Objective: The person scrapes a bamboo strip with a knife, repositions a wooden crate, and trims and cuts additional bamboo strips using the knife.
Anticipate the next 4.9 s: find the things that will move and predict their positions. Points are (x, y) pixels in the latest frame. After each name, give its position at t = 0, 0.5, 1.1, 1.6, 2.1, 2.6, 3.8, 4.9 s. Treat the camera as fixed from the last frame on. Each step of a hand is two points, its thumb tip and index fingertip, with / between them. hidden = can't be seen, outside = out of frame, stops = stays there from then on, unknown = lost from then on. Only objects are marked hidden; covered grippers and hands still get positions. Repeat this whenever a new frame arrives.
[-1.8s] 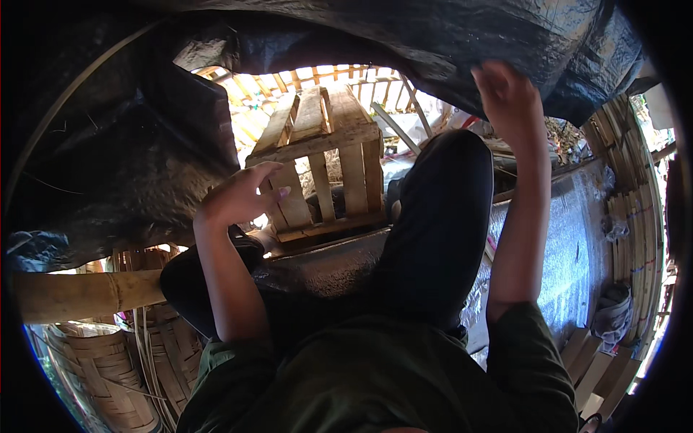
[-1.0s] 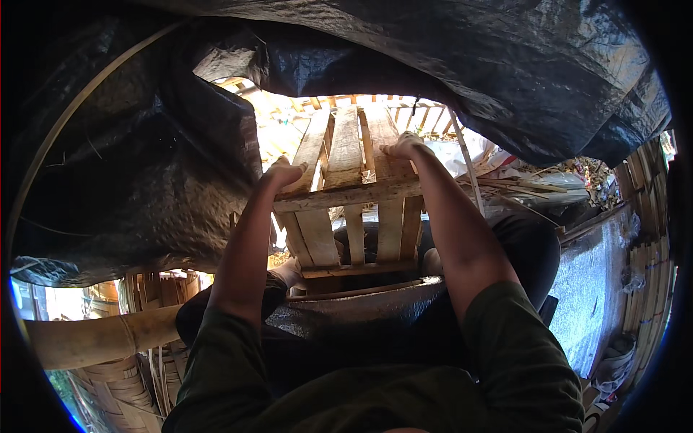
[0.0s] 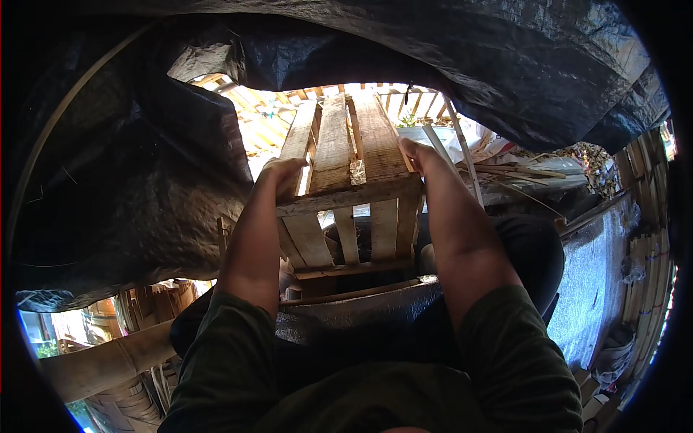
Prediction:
slatted wooden crate: (343, 179) (327, 179) (347, 180) (346, 193) (337, 192) (345, 190) (340, 171) (331, 172)
left hand: (306, 161)/(299, 174) (288, 170)/(277, 177) (309, 179)/(295, 188) (306, 206)/(289, 212) (303, 213)/(269, 212) (275, 198)/(271, 199) (275, 173)/(271, 177) (390, 254)/(366, 172)
right hand: (397, 140)/(396, 151) (385, 140)/(379, 154) (409, 164)/(402, 171) (417, 156)/(397, 180) (385, 155)/(392, 153) (392, 162)/(406, 163) (400, 124)/(417, 128) (425, 101)/(432, 63)

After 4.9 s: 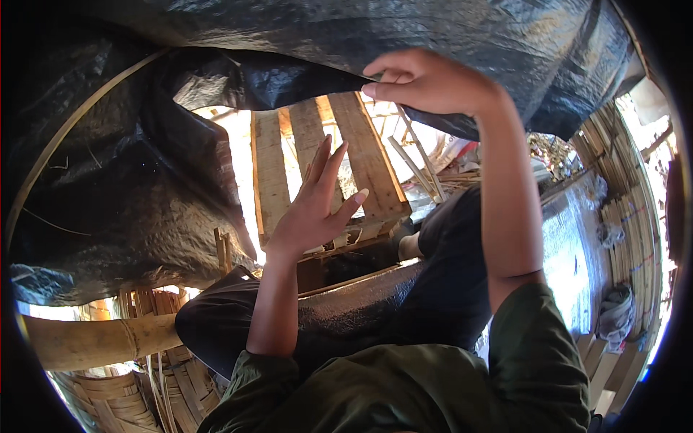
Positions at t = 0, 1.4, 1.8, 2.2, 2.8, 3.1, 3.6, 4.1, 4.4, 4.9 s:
knife with pink handle: hidden (482, 262) (485, 245) (469, 258) (504, 236) (523, 243) (514, 178) (373, 104) (327, 158) (331, 166)
long pale bamboo strip: (414, 170) (414, 170) (414, 170) (479, 258) (507, 223) (517, 225) (429, 142) (339, 151) (310, 197) (302, 202)
left hand: (366, 196)/(345, 144) (503, 247)/(527, 195) (493, 248)/(520, 197) (479, 253)/(507, 199) (463, 245)/(486, 177) (450, 244)/(469, 174) (370, 186)/(372, 117) (260, 249)/(257, 257) (224, 271)/(222, 277) (235, 251)/(232, 257)
right hand: (374, 93)/(381, 77) (482, 266)/(483, 264) (481, 258)/(488, 251) (459, 261)/(470, 260) (501, 235)/(503, 232) (519, 239)/(521, 235) (521, 171)/(514, 159) (381, 111)/(380, 106) (342, 169)/(342, 166) (343, 166)/(347, 167)

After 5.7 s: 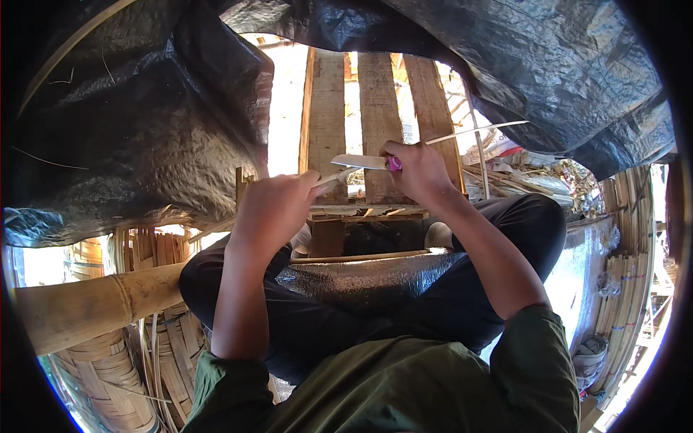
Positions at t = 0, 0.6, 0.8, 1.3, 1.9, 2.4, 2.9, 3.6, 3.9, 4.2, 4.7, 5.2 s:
knife with pink handle: (375, 162) (402, 158) (416, 151) (441, 141) (407, 157) (406, 157) (409, 157) (408, 158) (405, 155) (409, 154) (405, 152) (396, 157)
long pale bamboo strip: (363, 167) (367, 168) (376, 164) (420, 156) (416, 157) (420, 152) (411, 154) (412, 157) (420, 154) (421, 153) (413, 152) (410, 152)
left hand: (315, 189)/(306, 188) (241, 232)/(241, 214) (263, 217)/(262, 208) (330, 203)/(329, 205) (332, 196)/(332, 191) (332, 197)/(333, 193) (328, 198)/(328, 189) (331, 195)/(333, 185) (333, 194)/(334, 183) (330, 192)/(331, 184) stops
right hand: (391, 165)/(386, 156) (420, 163)/(413, 155) (429, 157)/(424, 149) (448, 149)/(446, 143) (411, 169)/(413, 187) (408, 170)/(404, 195) (414, 171)/(409, 205) (414, 168)/(413, 203) (411, 167)/(409, 202) (412, 164)/(409, 201) (412, 162)/(409, 201) (406, 171)/(402, 205)

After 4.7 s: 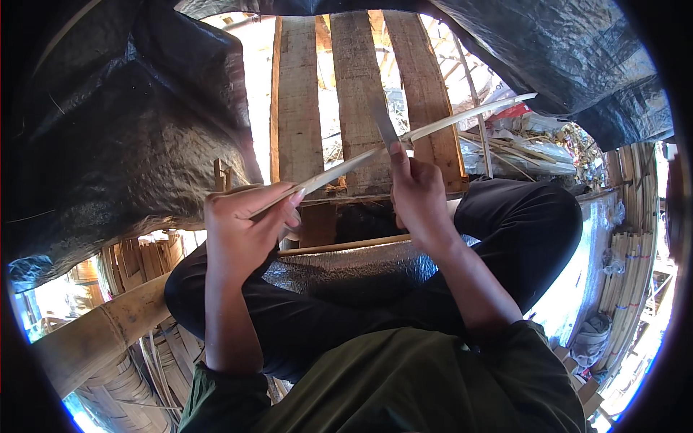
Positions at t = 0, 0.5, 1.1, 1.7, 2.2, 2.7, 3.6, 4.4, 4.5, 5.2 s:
knife with pink handle: (389, 133) (379, 139) (396, 133) (402, 131) (377, 145) (375, 141) (390, 136) (362, 149) (362, 149) (400, 141)
left hand: (295, 196)/(296, 184) (293, 193)/(294, 180) (295, 197)/(295, 181) (297, 203)/(298, 183) (290, 199)/(295, 182) (291, 200)/(295, 182) (302, 204)/(303, 185) (312, 198)/(314, 182) stops
right hand: (398, 144)/(397, 191) (392, 155)/(389, 195) (399, 148)/(399, 192) (404, 145)/(405, 188) (392, 152)/(394, 196) (397, 151)/(393, 191) (396, 154)/(396, 190) stops

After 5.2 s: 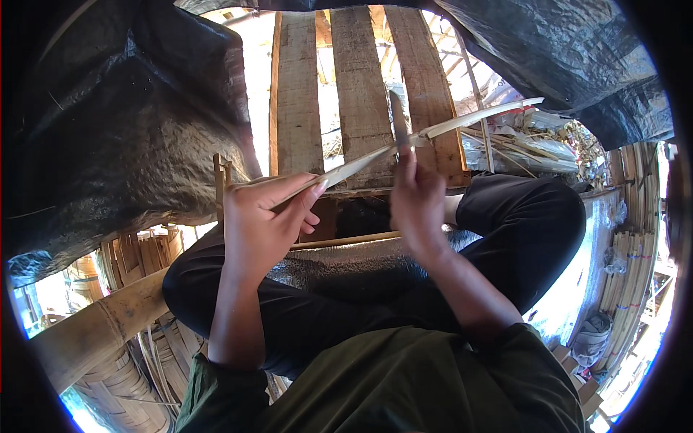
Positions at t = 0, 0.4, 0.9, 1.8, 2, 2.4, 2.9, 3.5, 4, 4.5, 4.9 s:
knife with pink handle: (402, 132) (364, 138) (379, 139) (376, 141) (404, 132) (366, 153) (377, 142) (404, 135) (392, 137) (399, 135) (363, 154)
long pale bamboo strip: (401, 144) (401, 145) (402, 147) (410, 148) (407, 148) (409, 151) (407, 154) (407, 153) (409, 152) (409, 149) (414, 151)
left hand: (314, 187)/(314, 173) (318, 186)/(317, 174) (317, 191)/(318, 176) (316, 192)/(320, 177) (315, 192)/(320, 175) (316, 199)/(326, 179) (317, 204)/(325, 183) (321, 199)/(325, 179) (324, 199)/(326, 178) stops
right hand: (397, 150)/(387, 190) (385, 157)/(380, 197) (401, 151)/(396, 199) (392, 156)/(389, 195) (400, 155)/(398, 194) (394, 161)/(396, 203) (399, 153)/(403, 196) (402, 155)/(404, 197) (395, 158)/(401, 201) (390, 158)/(396, 199) (390, 164)/(389, 202)

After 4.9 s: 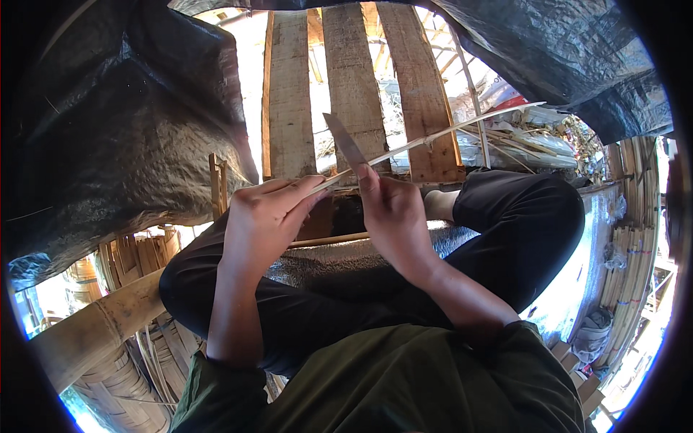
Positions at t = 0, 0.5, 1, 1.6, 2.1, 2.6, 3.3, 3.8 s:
knife with pink handle: (352, 153) (354, 150) (363, 139) (423, 115) (390, 135) (449, 81) (530, 94) (570, 106)
long pale bamboo strip: (403, 148) (403, 149) (401, 148) (365, 156) (329, 150) outside (597, 73) (452, 103)
left hand: (317, 197)/(316, 179) (317, 199)/(319, 178) (318, 199)/(315, 179) (224, 206)/(222, 183) (176, 181)/(143, 152) (279, 169)/(261, 129) (309, 184)/(297, 142) (302, 175)/(285, 137)
right hand: (378, 162)/(379, 200) (372, 165)/(371, 200) (375, 157)/(381, 200) (420, 140)/(431, 135) (402, 142)/(411, 141) (442, 81)/(446, 84) unknown

